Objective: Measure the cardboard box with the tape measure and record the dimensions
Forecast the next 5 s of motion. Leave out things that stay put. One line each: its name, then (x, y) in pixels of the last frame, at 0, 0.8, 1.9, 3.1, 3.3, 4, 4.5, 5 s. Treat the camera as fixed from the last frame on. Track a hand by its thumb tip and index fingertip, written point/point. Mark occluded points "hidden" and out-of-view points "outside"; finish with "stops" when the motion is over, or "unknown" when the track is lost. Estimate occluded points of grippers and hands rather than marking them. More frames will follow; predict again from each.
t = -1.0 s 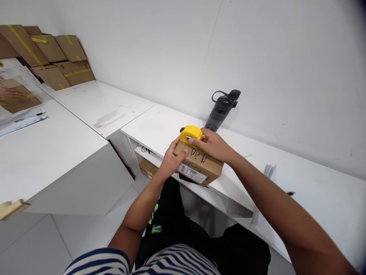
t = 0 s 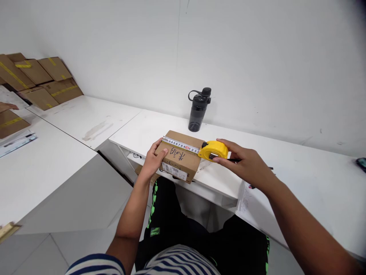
small cardboard box with yellow tape: (181, 156) (182, 156) (180, 156) (184, 141) stops
yellow tape measure: (214, 150) (218, 153) (212, 150) (224, 184) (238, 194) (250, 199) stops
red and black pen: (264, 180) (264, 180) (264, 180) (264, 180) (266, 178) (291, 190) (287, 188) (288, 190)
left hand: (166, 148)/(163, 139) (166, 148)/(163, 139) (166, 149)/(163, 139) (226, 191)/(222, 173) (249, 204)/(244, 186) (261, 207)/(258, 193) stops
right hand: (214, 159)/(215, 141) (218, 162)/(218, 145) (211, 158)/(212, 142) (234, 197)/(228, 171) (274, 176)/(262, 164) (270, 175)/(266, 183) (264, 177)/(264, 187) (266, 177)/(265, 188)

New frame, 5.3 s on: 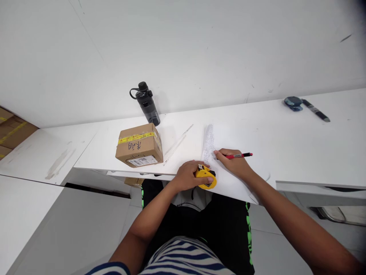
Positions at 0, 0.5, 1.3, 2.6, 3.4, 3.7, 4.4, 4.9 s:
small cardboard box with yellow tape: (140, 145) (140, 145) (140, 145) (140, 145) (140, 145) (140, 145) (140, 145) (136, 152)
yellow tape measure: (206, 177) (206, 177) (205, 177) (151, 173) (158, 133) (157, 133) (129, 172) (145, 155)
red and black pen: (234, 157) (235, 156) (238, 155) (199, 171) stops
left hand: (213, 181)/(210, 168) (213, 180)/(210, 169) (213, 182)/(210, 168) (140, 183)/(144, 167) (117, 146)/(115, 152) (119, 148)/(116, 155) (135, 130)/(136, 135) (125, 131)/(129, 139)
right hand: (214, 152)/(219, 162) (215, 152)/(220, 162) (218, 150)/(220, 159) (154, 183)/(156, 163) (158, 137)/(156, 122) (156, 137)/(154, 122) (124, 173)/(126, 162) (138, 161)/(140, 144)

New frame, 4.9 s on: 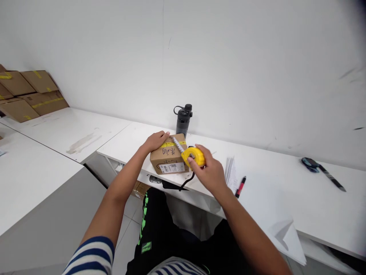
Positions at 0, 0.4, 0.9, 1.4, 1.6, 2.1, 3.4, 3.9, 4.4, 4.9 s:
yellow tape measure: (193, 157) (188, 139) (170, 138) (197, 141) (196, 144) (197, 145) (231, 203) (228, 203) stops
red and black pen: (241, 187) (241, 187) (241, 187) (241, 187) (241, 187) (241, 187) (235, 179) (263, 188) stops
left hand: (171, 132)/(167, 140) (152, 145)/(152, 145) (160, 136)/(159, 145) (156, 138)/(151, 145) (161, 141)/(155, 149) (161, 141)/(157, 149) (239, 208)/(239, 195) (239, 207)/(236, 196) (237, 207)/(236, 194) (236, 207)/(237, 199)
right hand: (187, 160)/(190, 146) (187, 145)/(193, 129) (171, 145)/(170, 128) (197, 147)/(195, 134) (197, 147)/(194, 137) (197, 148)/(194, 137) (254, 180)/(241, 173) (253, 174)/(241, 179) (242, 178)/(245, 189) (243, 179)/(244, 188)

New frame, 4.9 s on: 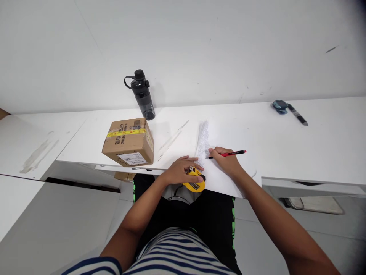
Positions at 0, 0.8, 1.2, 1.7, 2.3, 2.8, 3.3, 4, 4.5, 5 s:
small cardboard box with yellow tape: (129, 142) (129, 142) (129, 142) (129, 142) (129, 142) (129, 142) (129, 142) (129, 142) (129, 142) (121, 151)
yellow tape measure: (195, 181) (194, 181) (194, 180) (193, 185) (163, 175) (132, 183) (156, 132) (132, 183) (118, 165) (140, 145)
red and black pen: (228, 154) (229, 155) (230, 153) (230, 157) (207, 151) stops
left hand: (203, 182)/(204, 172) (203, 181)/(204, 173) (203, 181)/(203, 173) (203, 185)/(202, 177) (152, 200)/(156, 169) (103, 186)/(112, 190) (103, 139)/(102, 150) (106, 117)/(109, 125) (125, 123)/(125, 131) unknown
right hand: (209, 149)/(211, 158) (211, 149)/(214, 158) (213, 149)/(216, 158) (213, 148)/(213, 152) (170, 192)/(165, 159) (137, 190)/(133, 170) (153, 140)/(156, 127) (123, 186)/(129, 162) (104, 172)/(117, 147) (136, 155)/(146, 138)

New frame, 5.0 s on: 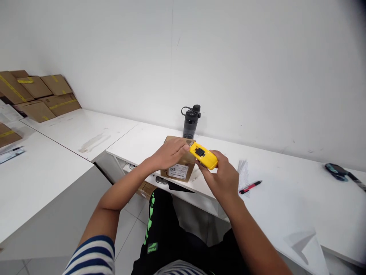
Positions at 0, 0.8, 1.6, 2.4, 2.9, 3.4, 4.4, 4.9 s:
small cardboard box with yellow tape: (173, 159) (164, 165) (170, 155) stops
yellow tape measure: (204, 155) (162, 140) (197, 150) (208, 211) (236, 210) (236, 205) stops
red and black pen: (250, 187) (250, 187) (250, 187) (250, 187) (250, 187) (281, 186) (277, 197) (279, 197)
right hand: (199, 162)/(208, 151) (159, 148)/(163, 136) (194, 157)/(196, 148) (203, 224)/(206, 204) (258, 191)/(248, 177) (266, 179)/(260, 182) (254, 184)/(257, 196) (255, 184)/(260, 196)

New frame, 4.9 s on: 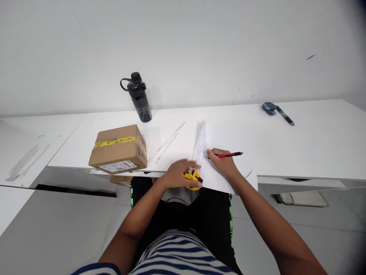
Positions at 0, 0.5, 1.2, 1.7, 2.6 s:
yellow tape measure: (193, 179) (193, 178) (194, 179) (170, 194) (141, 152)
red and black pen: (225, 155) (226, 155) (227, 155) (199, 159) (199, 159)
left hand: (203, 188)/(202, 168) (202, 188)/(201, 168) (203, 187)/(202, 169) (176, 206)/(181, 184) (67, 173)/(74, 176)

